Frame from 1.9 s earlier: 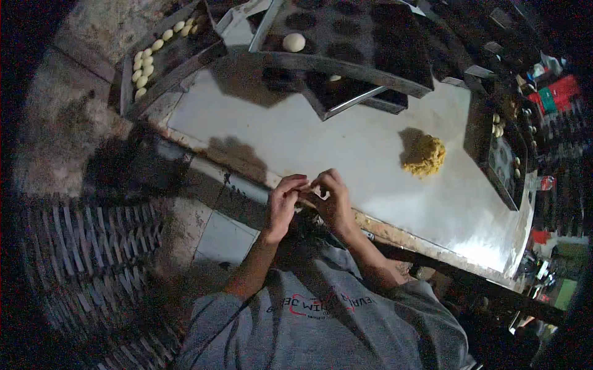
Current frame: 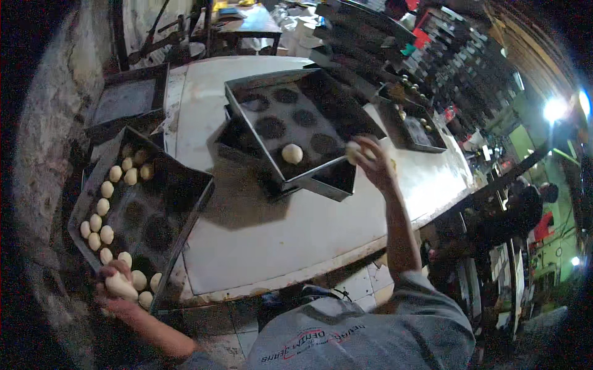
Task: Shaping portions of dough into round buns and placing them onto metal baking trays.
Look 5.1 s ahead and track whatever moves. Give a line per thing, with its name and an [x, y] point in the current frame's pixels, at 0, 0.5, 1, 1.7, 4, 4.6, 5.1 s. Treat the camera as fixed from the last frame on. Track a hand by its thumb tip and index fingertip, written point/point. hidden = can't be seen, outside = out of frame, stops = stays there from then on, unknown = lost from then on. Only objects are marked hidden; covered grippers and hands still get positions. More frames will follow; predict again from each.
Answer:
pale dough ball: [353, 151] [329, 139] stops
pale dough ball: [120, 286] [379, 294] [438, 290] [432, 218] [395, 309] [388, 265] [380, 218]
left hand: [103, 282]/[104, 267] [352, 291]/[351, 277] [420, 292]/[419, 290] [404, 237]/[402, 242] [355, 297]/[353, 286] [348, 276]/[340, 267] [371, 237]/[346, 226]
right hand: [353, 154]/[357, 140] [373, 193]/[374, 180] [436, 308]/[431, 308] [398, 192]/[402, 180] [373, 282]/[369, 280] [358, 264]/[355, 260] [351, 227]/[345, 221]

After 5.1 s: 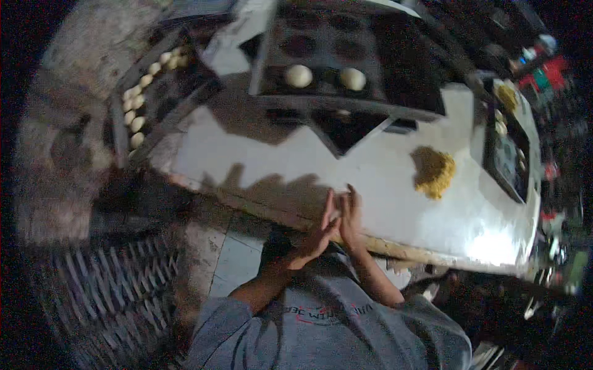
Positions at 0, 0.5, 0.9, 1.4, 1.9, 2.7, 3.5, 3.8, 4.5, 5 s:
pale dough ball: [340, 203] [384, 185] [373, 189] [358, 180] [413, 135] [399, 195] [391, 192] [381, 201] [397, 98] [397, 85]
pale dough ball: [137, 140] [137, 140] [139, 134] [198, 159] [289, 182] [291, 167] [343, 203] [342, 193] [334, 189] [391, 203]
left hand: [338, 222]/[326, 191] [157, 128]/[158, 126] [145, 131]/[142, 124] [180, 161]/[200, 148] [275, 178]/[288, 174] [286, 171]/[297, 160] [335, 203]/[343, 198] [334, 194]/[344, 190] [324, 187]/[342, 184] [393, 211]/[395, 202]
right hand: [342, 199]/[345, 189] [377, 183]/[385, 176] [380, 188]/[386, 186] [361, 176]/[359, 175] [403, 133]/[407, 127] [399, 198]/[406, 188] [385, 194]/[391, 184] [379, 208]/[382, 194] [399, 110]/[398, 94] [414, 204]/[410, 192]

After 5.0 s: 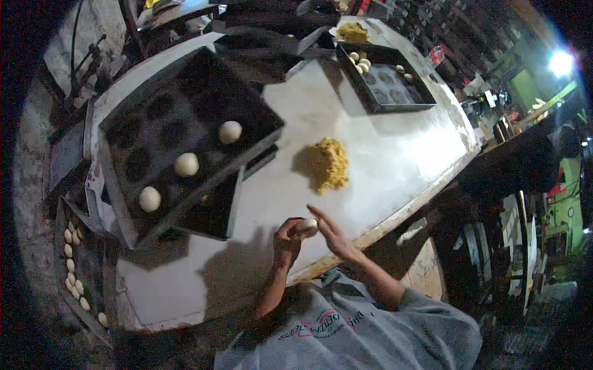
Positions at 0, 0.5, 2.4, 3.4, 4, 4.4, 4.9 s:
pale dough ball: [307, 227] [334, 238] [352, 266] [311, 298] [254, 312] [266, 285] [245, 256]
left hand: [314, 231]/[311, 221] [330, 240]/[330, 237] [353, 280]/[354, 262] [319, 307]/[307, 293] [255, 320]/[254, 310] [264, 294]/[264, 284] [234, 299]/[211, 280]
right hand: [324, 214]/[315, 204] [342, 182]/[347, 164] [363, 268]/[366, 257] [321, 297]/[319, 290] [270, 321]/[263, 313] [274, 285]/[275, 281] [241, 260]/[242, 251]

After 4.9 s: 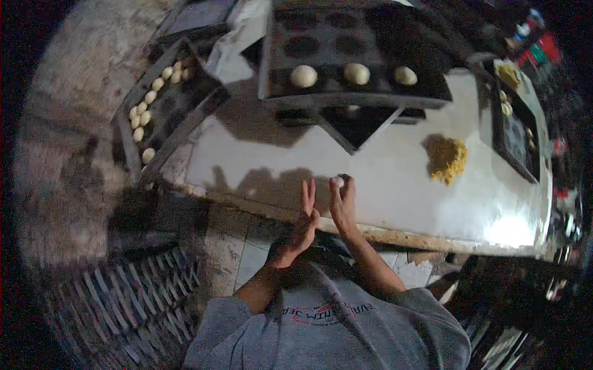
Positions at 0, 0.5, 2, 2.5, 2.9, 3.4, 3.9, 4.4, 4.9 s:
pale dough ball: [339, 184] [344, 170] [351, 45] [351, 41] stops
pale dough ball: [148, 155] [148, 155] [229, 177] [359, 239] [412, 251] [399, 225] [358, 243] [270, 303] [286, 279]
pinch of yellow filling: hidden hidden hidden hidden hidden hidden [459, 181] [278, 292] [295, 275]
left hand: [314, 208]/[301, 181] [168, 166]/[168, 166] [218, 181]/[232, 167] [360, 244]/[361, 237] [403, 245]/[408, 243] [369, 217]/[385, 210] [340, 253]/[342, 242] [273, 304]/[273, 293] [293, 286]/[294, 271]
right hand: [337, 183]/[340, 177] [339, 165]/[344, 160] [346, 36]/[348, 24] [376, 235]/[372, 221] [419, 205]/[417, 199] [457, 155]/[456, 151] [458, 182]/[455, 179] [291, 297]/[283, 284] [296, 283]/[299, 271]

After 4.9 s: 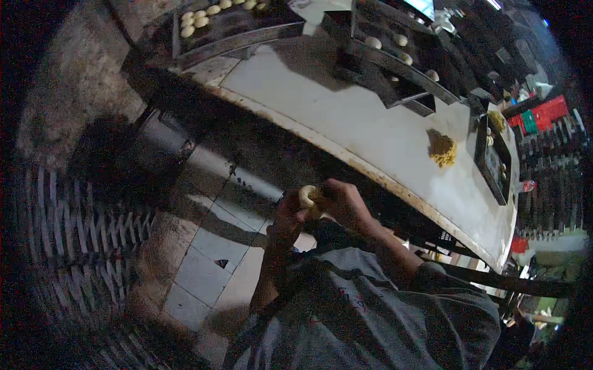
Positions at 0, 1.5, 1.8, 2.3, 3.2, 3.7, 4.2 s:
pale dough ball: [309, 196] [317, 135] [344, 141] [368, 156] [361, 143] [364, 25] [370, 23]
pale dough ball: hidden [209, 45] [209, 45] [209, 45] [209, 56] [180, 7] [344, 115]
left hand: [311, 208]/[312, 195] [312, 121]/[319, 119] [352, 136]/[349, 118] [262, 79]/[262, 79] [204, 62]/[215, 59] [171, 4]/outside [334, 98]/[345, 98]
right hand: [319, 202]/[322, 191] [319, 123]/[327, 120] [353, 136]/[356, 135] [371, 146]/[374, 144] [351, 134]/[360, 129] [370, 20]/[368, 20] [410, 111]/[405, 106]

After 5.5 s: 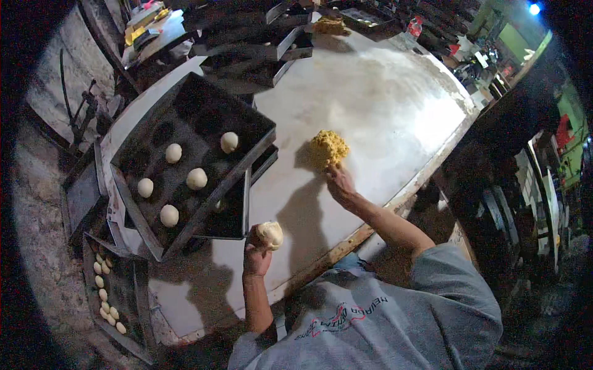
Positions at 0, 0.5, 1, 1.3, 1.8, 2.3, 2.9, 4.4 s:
pale dough ball: [270, 234] [325, 214] [324, 240] [311, 269] [273, 346] [252, 311] [212, 295] [253, 279]
pinch of yellow filling: hidden [340, 168] [339, 174] [324, 199] [272, 348] hidden hidden hidden
left hand: [264, 242]/[263, 227] [321, 231]/[313, 220] [326, 256]/[315, 244] [312, 286]/[301, 275] [278, 344]/[271, 335] [250, 315]/[246, 306] [216, 301]/[208, 289] [257, 283]/[246, 270]
right hand: [330, 175]/[327, 169] [341, 168]/[341, 161] [344, 179]/[339, 176] [325, 198]/[322, 196] [281, 344]/[275, 343] [260, 314]/[256, 303] [218, 291]/[217, 287] [260, 276]/[262, 262]

